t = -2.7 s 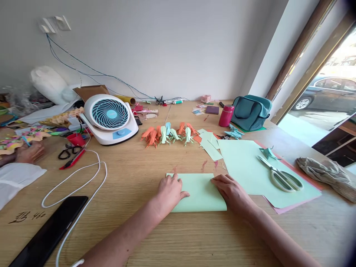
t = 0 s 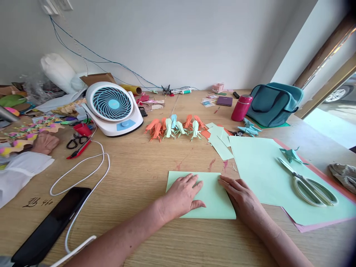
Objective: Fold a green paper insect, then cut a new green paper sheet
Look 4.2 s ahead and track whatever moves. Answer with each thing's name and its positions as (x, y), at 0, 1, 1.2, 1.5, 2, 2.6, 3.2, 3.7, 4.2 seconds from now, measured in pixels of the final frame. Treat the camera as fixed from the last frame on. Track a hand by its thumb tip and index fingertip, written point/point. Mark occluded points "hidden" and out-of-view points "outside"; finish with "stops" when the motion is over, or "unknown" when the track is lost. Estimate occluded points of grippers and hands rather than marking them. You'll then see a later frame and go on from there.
left hand: (206, 206)/(202, 184) (207, 210)/(203, 184) (207, 210)/(203, 185) (204, 203)/(203, 185) (205, 202)/(203, 187) (204, 199)/(203, 187) (205, 203)/(204, 184) (203, 205)/(203, 184) (201, 203)/(206, 183)
right hand: (227, 191)/(217, 182) (227, 191)/(217, 180) (227, 191)/(217, 180) (228, 191)/(218, 181) (214, 185)/(204, 175) (205, 181)/(193, 170) (204, 185)/(191, 172) (198, 185)/(191, 174) (193, 186)/(192, 171)

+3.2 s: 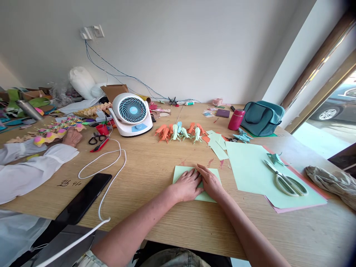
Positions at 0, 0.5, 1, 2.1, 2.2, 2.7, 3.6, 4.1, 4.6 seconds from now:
left hand: (205, 190)/(204, 177) (203, 191)/(203, 177) (201, 190)/(206, 176) (196, 183)/(198, 171) (196, 183)/(197, 170) (195, 183)/(196, 170) (197, 186)/(201, 173) (199, 189)/(201, 173) (204, 196)/(202, 177)
right hand: (204, 177)/(194, 167) (199, 176)/(193, 168) (195, 178)/(194, 166) (194, 178)/(196, 166) (193, 178)/(196, 166) (194, 178)/(197, 168) (199, 182)/(201, 171) stops

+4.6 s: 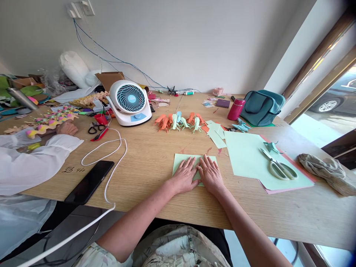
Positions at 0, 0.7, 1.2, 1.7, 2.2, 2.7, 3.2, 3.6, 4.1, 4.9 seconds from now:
folded light green paper sheet: (196, 172) (195, 169) (196, 169) (196, 170) (197, 169) (196, 170) (196, 169) (197, 164) (200, 177) (190, 185)
left hand: (201, 180)/(200, 163) (196, 185)/(194, 163) (194, 184)/(194, 164) (183, 179)/(184, 163) (176, 177)/(177, 161) (187, 188)/(192, 173) (189, 188)/(191, 172) (186, 176)/(192, 172) (187, 157)/(190, 154) (188, 178)/(190, 166)
right hand: (199, 167)/(200, 158) (192, 174)/(198, 159) (194, 174)/(200, 160) (211, 173)/(213, 162) (230, 177)/(229, 165) (221, 190)/(214, 177) (215, 187)/(210, 181) (213, 182)/(207, 179) (221, 161)/(218, 159) (191, 177)/(189, 165)

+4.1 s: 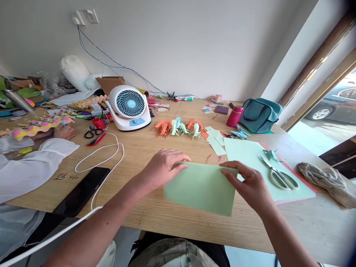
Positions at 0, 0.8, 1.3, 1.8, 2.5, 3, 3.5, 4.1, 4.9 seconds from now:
folded light green paper sheet: (200, 187) (189, 194) (190, 195) (191, 194) (192, 194) (187, 205) (191, 197) (195, 186) (212, 168)
left hand: (187, 166)/(190, 163) (187, 188)/(190, 175) (186, 187)/(190, 173) (181, 183)/(181, 170) (175, 180)/(175, 174) (176, 177)/(176, 176) (180, 167)/(177, 168) (175, 158)/(178, 162) (185, 163)/(189, 161)
right hand: (222, 171)/(218, 169) (190, 186)/(188, 173) (189, 186)/(190, 173) (198, 183)/(205, 171) (206, 179)/(209, 174) (207, 182)/(209, 185) (209, 180)/(210, 185) (216, 174)/(214, 184) (229, 170)/(227, 169)

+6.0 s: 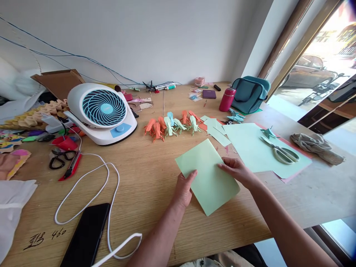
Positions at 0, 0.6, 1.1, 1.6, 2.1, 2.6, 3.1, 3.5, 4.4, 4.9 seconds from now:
folded light green paper sheet: (207, 176) (205, 174) (212, 182) (216, 184) (217, 188) (199, 166) (199, 161) (194, 162) (191, 159) (187, 157)
large cream-handled scissors: (280, 151) (280, 151) (280, 151) (280, 151) (280, 151) (280, 151) (280, 151) (280, 151) (274, 148) (252, 155)
left hand: (196, 170)/(197, 163) (199, 171)/(200, 167) (207, 176)/(205, 170) (210, 179)/(210, 175) (213, 182)/(213, 180) (195, 166)/(194, 164) (195, 162)/(193, 158) (189, 162)/(189, 159) (180, 160)/(182, 157) (177, 159)/(179, 155)
right hand: (219, 165)/(218, 169) (216, 157)/(210, 162) (220, 152)/(215, 160) (225, 149)/(223, 160) (226, 150)/(222, 158) (217, 162)/(211, 167) (215, 160)/(212, 166) (251, 145)/(246, 144) (275, 151)/(277, 153) (252, 158)/(248, 156)

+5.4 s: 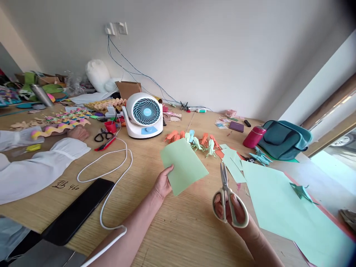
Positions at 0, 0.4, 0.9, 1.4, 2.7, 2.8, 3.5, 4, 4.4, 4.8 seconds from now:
large cream-handled scissors: (228, 199) (227, 208) (224, 210) (224, 210) (224, 209) (223, 209) (224, 206) (224, 206) (223, 207) (233, 208)
right hand: (231, 193)/(216, 200) (230, 204)/(213, 220) (226, 205)/(210, 222) (226, 206)/(209, 223) (226, 205)/(209, 220) (226, 205)/(209, 220) (227, 203)/(210, 217) (227, 203)/(211, 217) (225, 203)/(209, 216) (234, 207)/(220, 214)

